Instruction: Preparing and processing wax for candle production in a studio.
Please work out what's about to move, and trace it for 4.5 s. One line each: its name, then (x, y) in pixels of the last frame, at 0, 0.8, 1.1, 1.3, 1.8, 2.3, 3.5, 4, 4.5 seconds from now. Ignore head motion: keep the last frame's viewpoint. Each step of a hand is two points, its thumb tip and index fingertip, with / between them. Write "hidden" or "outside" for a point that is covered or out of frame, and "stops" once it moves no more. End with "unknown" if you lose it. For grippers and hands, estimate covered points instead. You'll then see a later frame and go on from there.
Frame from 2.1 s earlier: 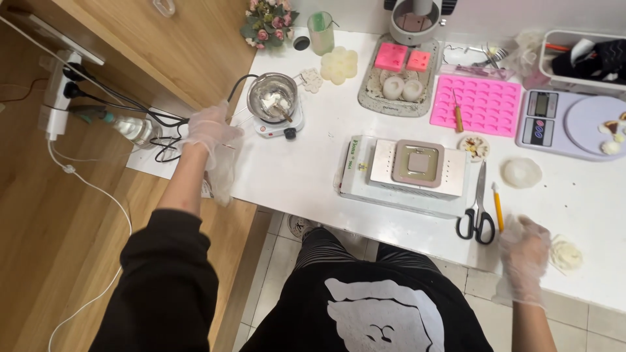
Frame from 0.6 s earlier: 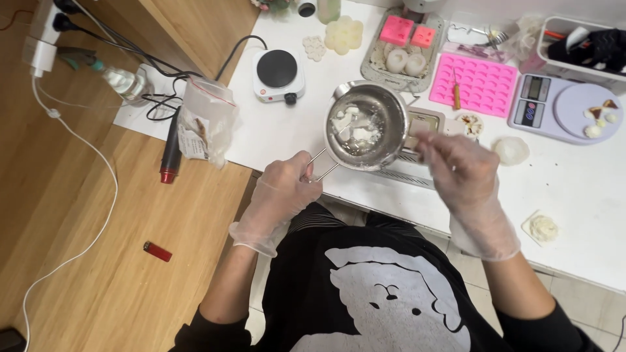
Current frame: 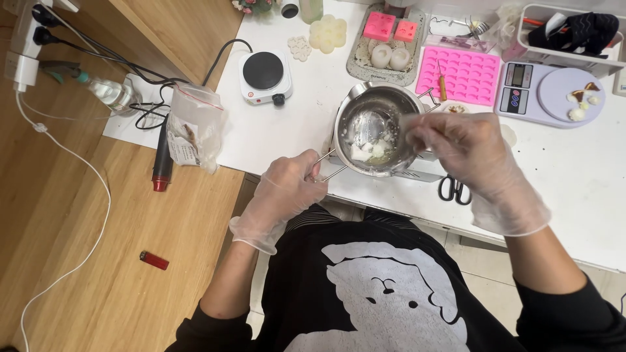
metal stirring spoon: (396, 133) (393, 131) (396, 126) (396, 123) (402, 118) (401, 108) (387, 140) (394, 136) (395, 128)
left hand: (320, 184)/(309, 181) (324, 180)/(312, 176) (323, 180)/(313, 174) (322, 176)/(312, 172) (319, 173)/(312, 169) (321, 173)/(313, 168) (323, 172)/(315, 167) stops
right hand: (416, 133)/(406, 122) (429, 124)/(417, 121) (426, 125)/(415, 120) (430, 120)/(419, 112) (437, 132)/(432, 124) (430, 129)/(427, 121) (413, 157)/(406, 146) (415, 147)/(417, 141) (416, 146)/(416, 141)

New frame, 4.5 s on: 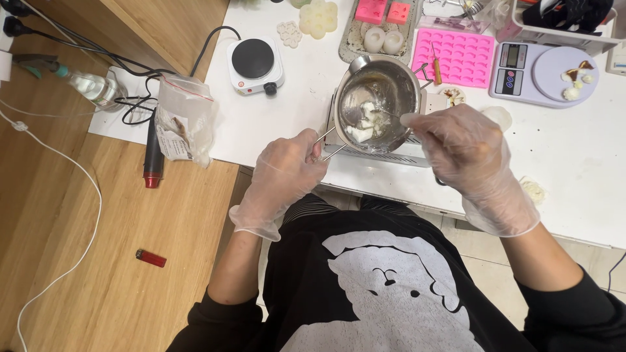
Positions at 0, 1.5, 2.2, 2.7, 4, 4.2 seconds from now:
metal stirring spoon: (389, 114) (401, 95) (415, 109) (406, 118) (393, 126) (384, 126)
right hand: (413, 129)/(414, 124) (422, 107)/(430, 109) (443, 104)/(437, 109) (428, 120)/(429, 123) (414, 126)/(416, 130) (402, 131)/(401, 131)

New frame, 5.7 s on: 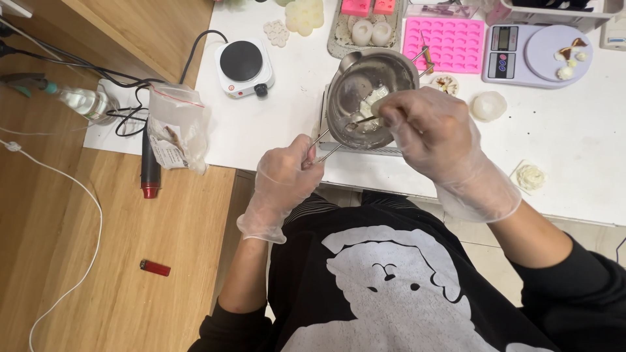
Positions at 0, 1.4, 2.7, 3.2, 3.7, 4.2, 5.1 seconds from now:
steel melting pot with wire handle: (373, 100) (374, 99) (296, 90) (234, 60) (230, 51) (238, 43) (238, 43)
metal stirring spoon: (370, 119) (383, 116) (325, 102) (265, 67) (252, 49) (260, 43) (260, 43)
clear zip bag of wax: (178, 128) (178, 128) (178, 128) (178, 128) (178, 128) (178, 128) (160, 153)
left hand: (319, 160)/(309, 162) (320, 160)/(313, 160) (269, 158)/(261, 160) (217, 119)/(206, 119) (220, 99)/(211, 99) (231, 92)/(212, 73) (185, 159)/(167, 151)
right hand: (385, 111)/(388, 116) (398, 123)/(402, 123) (350, 96)/(347, 90) (310, 126)/(323, 75) (332, 171)/(327, 153) (337, 179)/(331, 167) (380, 170)/(375, 158)

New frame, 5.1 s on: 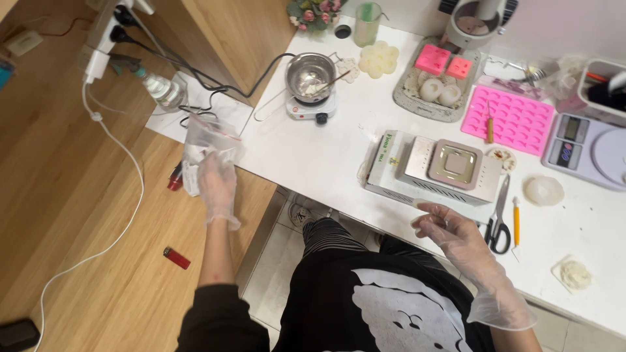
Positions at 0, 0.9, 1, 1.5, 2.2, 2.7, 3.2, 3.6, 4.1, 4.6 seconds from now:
left hand: (231, 164)/(217, 153) (345, 187)/(321, 158) (343, 188)/(318, 159) (368, 156)/(336, 127) (432, 183)/(422, 116) (431, 180)/(423, 114) (430, 179)/(421, 115) (415, 148)/(408, 93) outside outside
right hand: (422, 222)/(416, 208) (552, 209)/(553, 191) outside (520, 187)/(513, 176) (549, 161)/(542, 150) outside/(625, 118) (620, 122)/(598, 99) (538, 148)/(517, 137) (530, 191)/(512, 184) (593, 158)/outside

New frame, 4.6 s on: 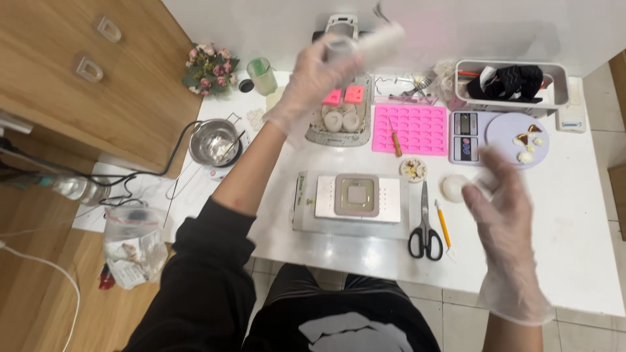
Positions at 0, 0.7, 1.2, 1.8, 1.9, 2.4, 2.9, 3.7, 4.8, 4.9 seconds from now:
small grey handheld blower: (367, 46) (409, 246) (404, 240) (390, 230) (390, 228) (402, 222) (412, 218) (412, 209) stops
left hand: (361, 56)/(352, 45) (314, 159)/(329, 145) (329, 160)/(344, 147) (329, 159)/(348, 150) (330, 159)/(348, 149) (329, 159)/(347, 148) (333, 162)/(347, 152) (331, 161)/(348, 152) stops
right hand: (463, 188)/(485, 153) (397, 256)/(405, 230) (395, 249)/(402, 226) (385, 239)/(391, 219) (387, 236)/(392, 216) (390, 232)/(396, 205) (400, 216)/(401, 208) (404, 206)/(402, 203) (399, 207)/(395, 205) (399, 207)/(395, 205)

